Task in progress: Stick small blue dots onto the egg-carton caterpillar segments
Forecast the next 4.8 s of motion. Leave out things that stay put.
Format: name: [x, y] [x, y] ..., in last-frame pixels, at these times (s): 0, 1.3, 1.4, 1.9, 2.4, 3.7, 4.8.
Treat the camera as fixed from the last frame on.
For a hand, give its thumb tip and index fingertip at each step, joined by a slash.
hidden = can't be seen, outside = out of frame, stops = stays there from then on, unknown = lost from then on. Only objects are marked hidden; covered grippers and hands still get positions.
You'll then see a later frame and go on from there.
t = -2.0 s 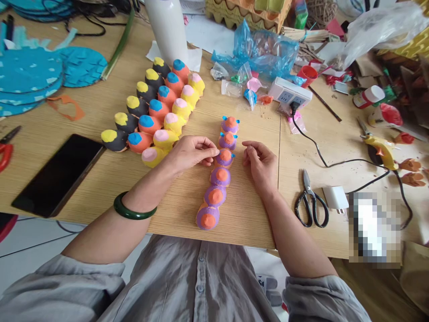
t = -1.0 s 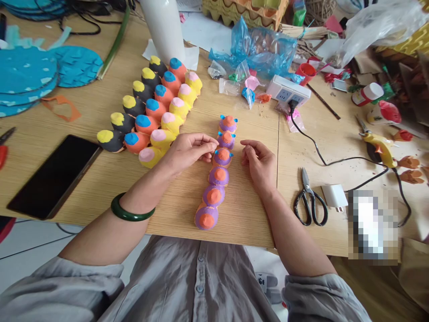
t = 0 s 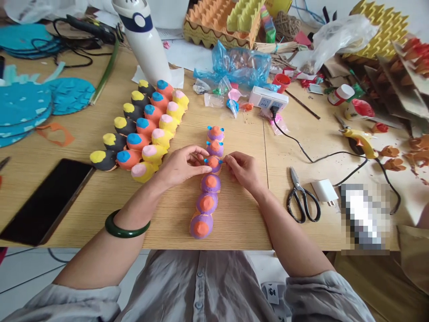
left hand: [214, 169]/[208, 157] [213, 162]/[214, 150] [213, 160]/[212, 147] [202, 148]/[207, 143] [227, 154]/[233, 148] [221, 143]/[226, 152] [226, 152]/[231, 149]
right hand: [222, 153]/[225, 165] [234, 149]/[235, 145] [234, 147]/[236, 144] [241, 141]/[236, 152] [236, 146]/[231, 142] [234, 148]/[229, 153] [234, 147]/[231, 161]

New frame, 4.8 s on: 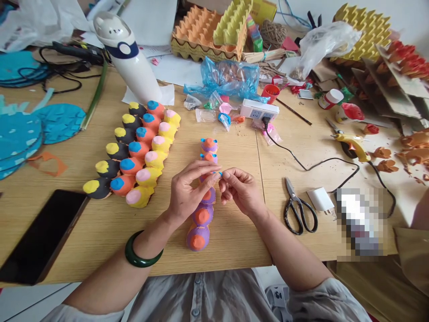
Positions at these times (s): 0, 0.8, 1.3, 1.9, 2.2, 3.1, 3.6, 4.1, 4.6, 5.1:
right hand: [225, 172]/[223, 182] [224, 170]/[217, 181] [221, 171]/[217, 185] [219, 175]/[221, 173] [224, 175]/[223, 172] [217, 180]/[221, 173] [220, 178]/[219, 177] [223, 175]/[217, 175] [226, 172]/[220, 171] [226, 173]/[222, 168]

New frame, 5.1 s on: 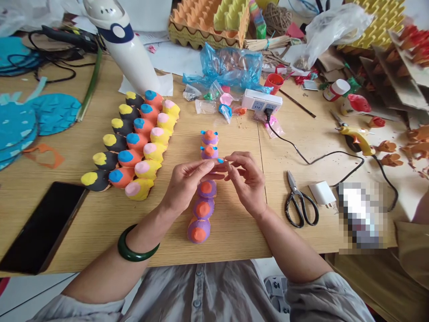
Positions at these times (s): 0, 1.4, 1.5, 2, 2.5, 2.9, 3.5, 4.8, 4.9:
small blue clay dot: [221, 161] [220, 167] [219, 166] [220, 167] [219, 175] [216, 181] [215, 182] stops
left hand: [217, 160]/[224, 163] [220, 164]/[220, 166] [219, 163]/[219, 164] [213, 160]/[219, 159] [193, 158]/[200, 156] [206, 178]/[211, 178] [210, 181]/[216, 182] [209, 181]/[217, 176] [209, 181]/[217, 176]
right hand: [227, 166]/[223, 161] [223, 168]/[221, 158] [224, 165]/[222, 160] [219, 165]/[222, 171] [214, 175]/[220, 178] [212, 186]/[220, 189] stops

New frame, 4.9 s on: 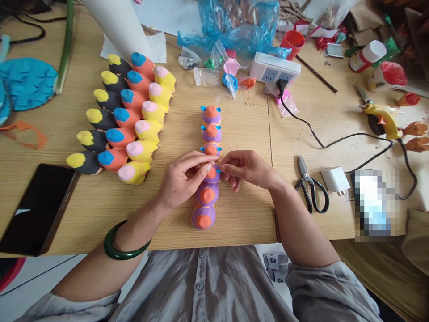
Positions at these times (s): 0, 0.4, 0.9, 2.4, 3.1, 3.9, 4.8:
small plastic bag of blue clay: [230, 83] [230, 83] [230, 83] [230, 83] [230, 83] [230, 80] [251, 121]
left hand: [212, 165]/[221, 160] [211, 164]/[220, 161] [212, 164]/[220, 161] [185, 140]/[189, 133] [187, 130]/[190, 119] [189, 133]/[193, 122] [183, 132]/[194, 120]
right hand: [212, 170]/[222, 173] [213, 169]/[223, 172] [213, 163]/[226, 172] [239, 130]/[238, 135] [251, 105]/[248, 101] [232, 88]/[235, 87] [258, 114]/[258, 134]

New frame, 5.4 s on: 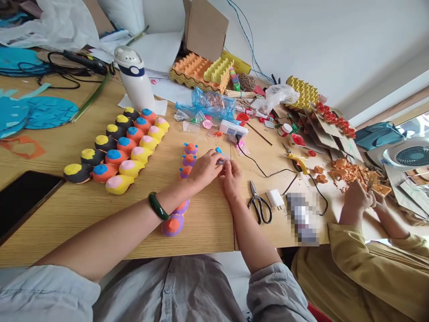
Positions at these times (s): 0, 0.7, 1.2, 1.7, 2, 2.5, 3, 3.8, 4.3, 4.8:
small plastic bag of blue clay: [220, 155] [218, 155] [221, 154] [224, 155] [228, 156] [224, 156] [227, 158] [223, 147] [204, 168] [198, 171]
left hand: [219, 164]/[224, 163] [217, 161]/[218, 166] [214, 157]/[216, 161] [217, 158]/[219, 159] [217, 155]/[218, 157] [207, 151]/[215, 143] [205, 147]/[214, 140] [170, 157]/[179, 154] [201, 167]/[205, 161] [200, 166]/[200, 169]
right hand: [226, 158]/[223, 166] [221, 159]/[220, 163] [225, 163]/[226, 166] [222, 164]/[222, 163] [227, 160]/[227, 165] [226, 159]/[225, 164] [230, 159]/[228, 164] [226, 147]/[228, 156] [209, 163]/[213, 173] [213, 174]/[212, 177]

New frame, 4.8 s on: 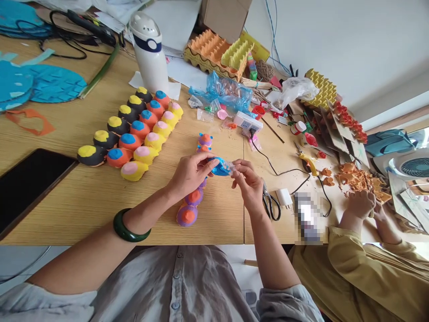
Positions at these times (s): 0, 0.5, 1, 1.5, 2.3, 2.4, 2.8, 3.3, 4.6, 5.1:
small plastic bag of blue clay: [222, 167] [225, 171] [229, 175] [233, 174] [232, 168] [231, 169] [229, 179] [232, 175] [230, 172] [233, 176]
left hand: [221, 161]/[219, 164] [225, 165]/[221, 170] [226, 169]/[223, 174] [237, 177]/[231, 174] [224, 172]/[230, 166] [224, 172]/[229, 165] [231, 179]/[228, 180] [238, 178]/[231, 181] [226, 168]/[228, 173] [228, 174]/[230, 173]
right hand: [234, 170]/[231, 172] [239, 171]/[238, 176] [245, 173]/[243, 178] [237, 185]/[231, 180] [237, 175]/[233, 174] [236, 174]/[232, 175] [235, 174]/[233, 185] [238, 168]/[235, 177] [234, 173]/[235, 176] [240, 174]/[244, 176]

